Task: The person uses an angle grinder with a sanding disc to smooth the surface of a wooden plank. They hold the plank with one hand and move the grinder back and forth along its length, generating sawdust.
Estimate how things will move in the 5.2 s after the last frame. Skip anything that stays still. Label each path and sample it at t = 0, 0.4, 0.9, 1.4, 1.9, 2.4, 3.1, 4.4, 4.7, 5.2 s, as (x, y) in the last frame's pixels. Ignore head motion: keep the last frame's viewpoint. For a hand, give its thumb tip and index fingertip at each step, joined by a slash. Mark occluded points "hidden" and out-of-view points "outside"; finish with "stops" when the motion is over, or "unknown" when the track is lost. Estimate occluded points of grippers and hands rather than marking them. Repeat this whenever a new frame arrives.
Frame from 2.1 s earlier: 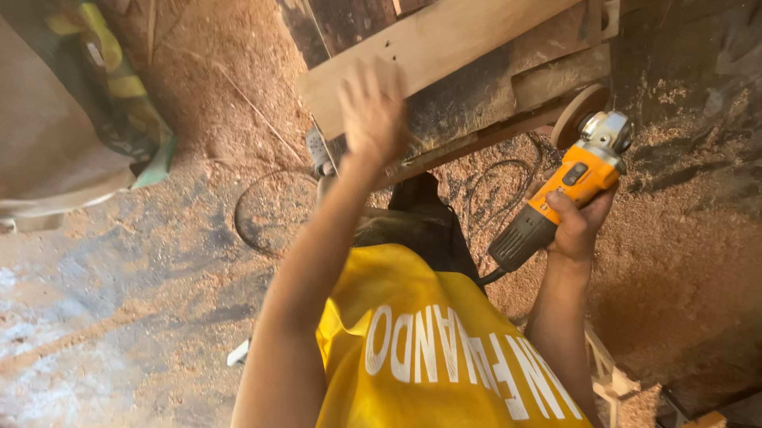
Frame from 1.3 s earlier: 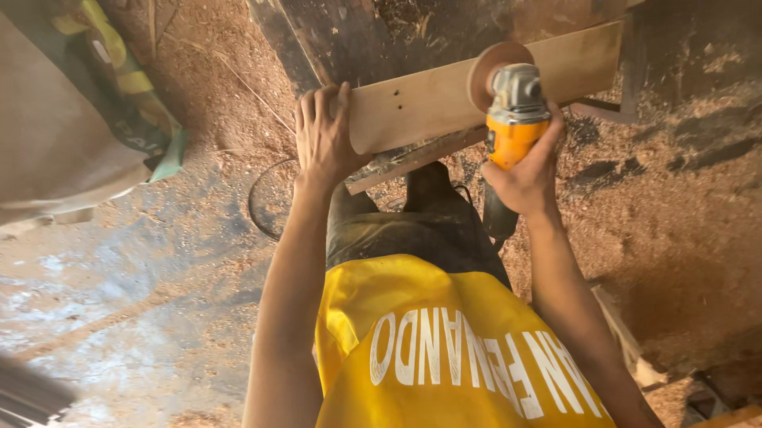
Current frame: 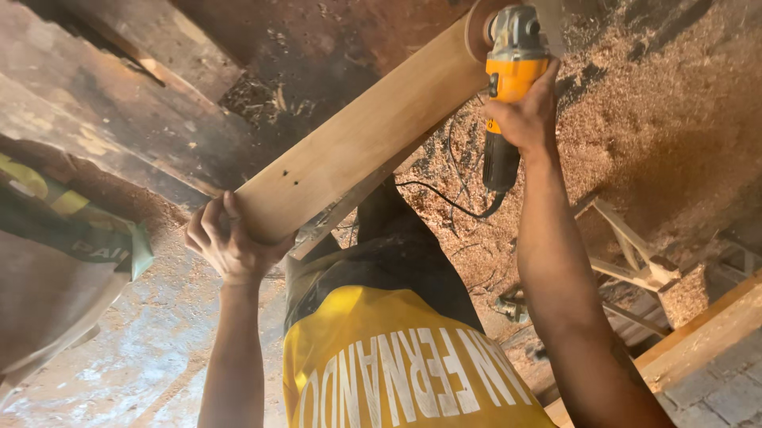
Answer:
orange angle grinder: (512, 86) (410, 139) (460, 58) (392, 133) (427, 66) (362, 191) (463, 140) (525, 145) (421, 149) (317, 153)
light wooden plank: (375, 131) (354, 131) (380, 97) (366, 118) (330, 105) (337, 127) (359, 141) (301, 100) (177, 83) (177, 83)
left hand: (290, 221)/(227, 190) (290, 216)/(218, 190) (270, 219)/(192, 202) (272, 228)/(192, 202) (271, 212)/(220, 178) (246, 207)/(224, 176) (260, 184)/(258, 156) (257, 186)/(180, 145) (356, 222)/(325, 190) (397, 217)/(310, 165)
right hand: (490, 104)/(527, 55) (407, 168)/(432, 105) (451, 74)/(468, 34) (391, 164)/(428, 93) (416, 91)/(452, 29) (364, 221)/(385, 158) (443, 153)/(480, 112) (505, 162)/(543, 111) (403, 178)/(423, 124) (311, 188)/(302, 150)

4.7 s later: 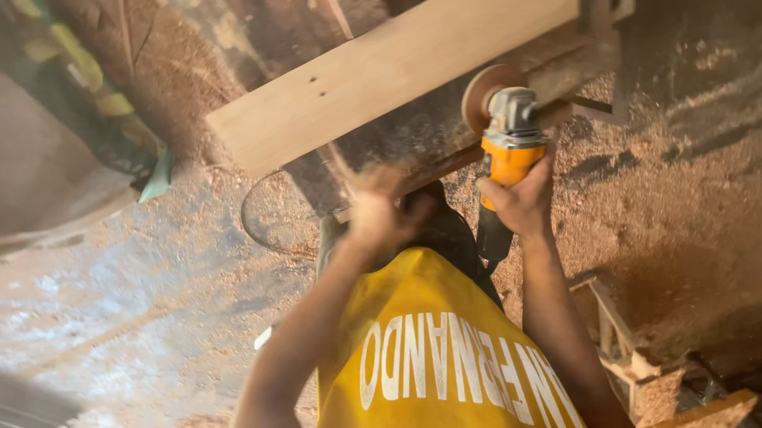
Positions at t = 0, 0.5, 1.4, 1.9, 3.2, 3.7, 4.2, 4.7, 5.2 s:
orange angle grinder: (510, 157) (418, 130) (498, 87) (525, 79) (527, 70) (633, 204) (602, 212) (611, 211) (590, 217)
left hand: (423, 204)/(408, 166) (464, 211)/(403, 141) (530, 163)/(481, 116) (532, 169)/(489, 102) (543, 163)/(502, 88) (543, 17)/outside outside outside outside
right hand: (483, 178)/(519, 135) (408, 155)/(409, 122) (499, 82)/(487, 84) (530, 57)/(509, 61) (538, 59)/(525, 52) (696, 212)/(638, 182) (658, 222)/(604, 199) (668, 222)/(608, 201) (629, 227)/(588, 200)

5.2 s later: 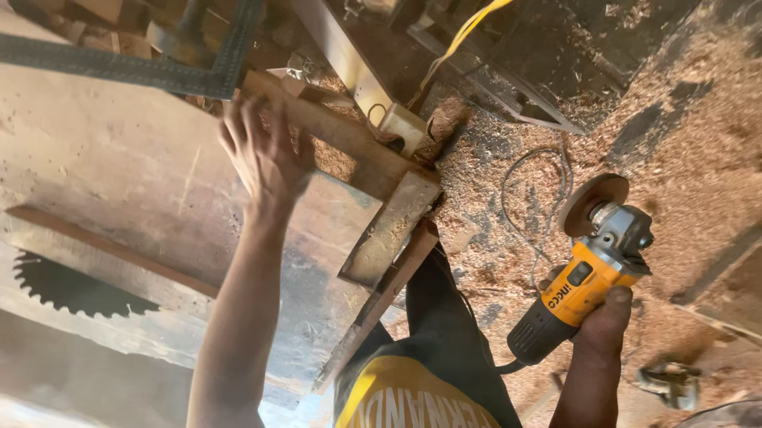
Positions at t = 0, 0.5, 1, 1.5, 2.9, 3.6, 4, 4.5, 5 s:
orange angle grinder: (583, 276) (611, 278) (535, 311) (550, 297) (601, 231) (615, 232) (616, 237) (590, 194) (403, 188)
light wooden plank: (343, 57) (380, 25) (205, 96) (259, 64) outside outside (365, 11) (349, 111) (352, 128)
left hand: (296, 126)/(276, 96) (455, 110)/(452, 115) (419, 74)/(414, 76) (408, 62)/(403, 65) (389, 51)/(383, 49) outside (298, 33)/(287, 27) (270, 245)/(274, 238) (288, 248)/(297, 253)
right hand: (624, 284)/(584, 248) (599, 279)/(605, 264) (549, 298)/(553, 290) (532, 309)/(536, 294) (587, 240)/(602, 224) (599, 236)/(617, 219) (602, 238)/(611, 219) (572, 204)/(597, 162) (397, 217)/(395, 183)

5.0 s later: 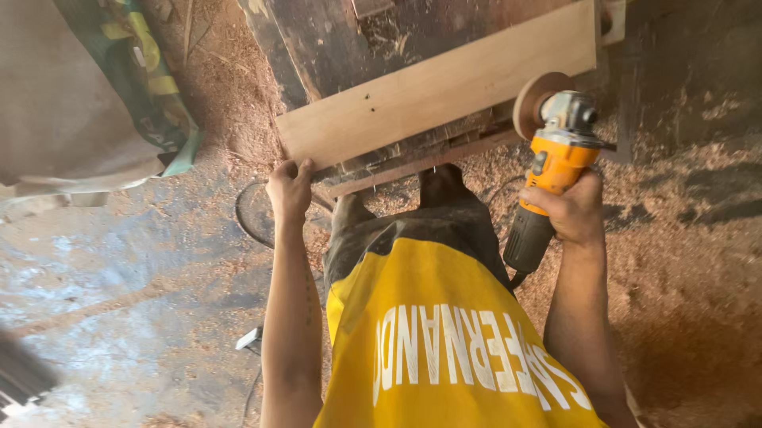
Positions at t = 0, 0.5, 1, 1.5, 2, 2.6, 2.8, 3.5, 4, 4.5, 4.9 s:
orange angle grinder: (555, 166) (502, 148) (494, 155) (410, 132) (569, 77) (560, 52) (491, 76) (486, 89) (626, 57) (491, 120) (426, 139)
light wooden plank: (441, 89) (456, 84) (433, 88) (461, 75) (437, 90) (430, 71) (427, 51) (439, 78) (435, 86) (451, 77) (461, 71)
left hand: (307, 162)/(307, 174) (353, 128)/(300, 112) (315, 126)/(281, 122) (311, 107)/(311, 125) (312, 115)/(309, 131) (292, 116)/(290, 131) (293, 110)/(302, 127) (299, 98)/(301, 116) (286, 105)/(290, 120) (306, 89)/(307, 100) (312, 77)/(315, 85)
right hand: (530, 190)/(539, 158) (474, 177)/(485, 146) (476, 181)/(496, 147) (403, 162)/(424, 119) (540, 99)/(557, 76) (532, 74)/(554, 41) (469, 100)/(495, 75) (463, 114)/(485, 79) (597, 67)/(631, 46) (467, 138)/(498, 105) (413, 162)/(438, 123)

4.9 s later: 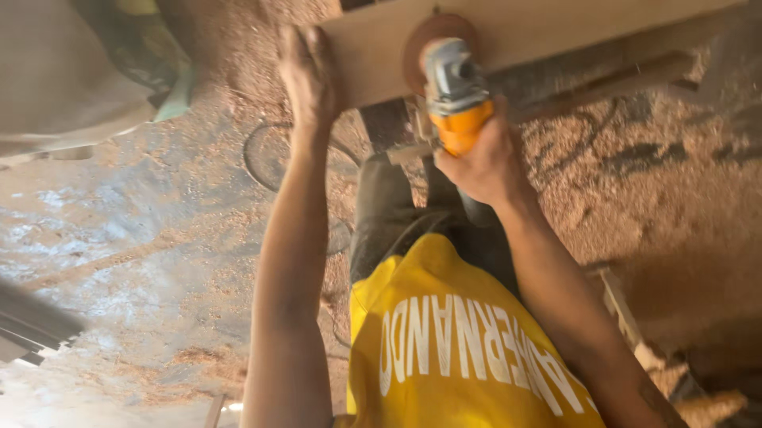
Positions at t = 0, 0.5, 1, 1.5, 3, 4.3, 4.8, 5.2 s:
orange angle grinder: (460, 119) (601, 79) (638, 67) (626, 54) (704, 26) (550, 84) (702, 82) (655, 181)
light wooden plank: (506, 30) (441, 44) (429, 44) (438, 59) (453, 52) outside (455, 31) outside
left hand: (313, 30)/(312, 38) (267, 77)/(269, 93) (263, 91)/(260, 114) (266, 92)/(271, 112) (271, 73)/(274, 92) (295, 40)/(306, 54) (263, 69)/(250, 69) (485, 12)/outside
right hand: (442, 147)/(475, 99) (572, 105)/(599, 67) (602, 85)/(649, 50) (598, 82)/(617, 54) (664, 48)/(688, 22) (523, 115)/(561, 68) (668, 83)/(692, 64) (629, 184)/(652, 165)

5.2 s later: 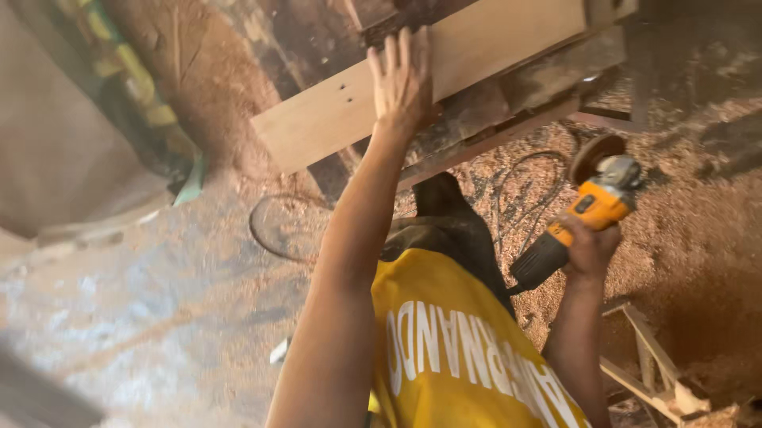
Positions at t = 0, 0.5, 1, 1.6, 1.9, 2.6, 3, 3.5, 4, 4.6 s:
orange angle grinder: (586, 212) (617, 211) (594, 201) (514, 150) (458, 140) (469, 144) (504, 115) (505, 140) (619, 104) (598, 207)
light wooden plank: (423, 69) (322, 72) (378, 130) (406, 127) (402, 139) (405, 136) (406, 133) (404, 133) (401, 135) (424, 116)
left hand: (409, 81)/(411, 15) (393, 85)/(309, 103) (413, 159)/(382, 163) (399, 176)/(346, 142) (398, 187)/(352, 146) (392, 189)/(352, 151) (377, 183)/(359, 156) (374, 185)/(356, 162) (371, 185)/(357, 158) (267, 221)/(281, 211)
right hand: (562, 216)/(582, 197) (595, 217)/(615, 194) (567, 212)/(588, 181) (498, 178)/(521, 139) (461, 165)/(482, 122) (461, 165)/(487, 123) (493, 142)/(526, 102) (493, 164)/(518, 128) (590, 116)/(619, 87) (580, 207)/(601, 186)

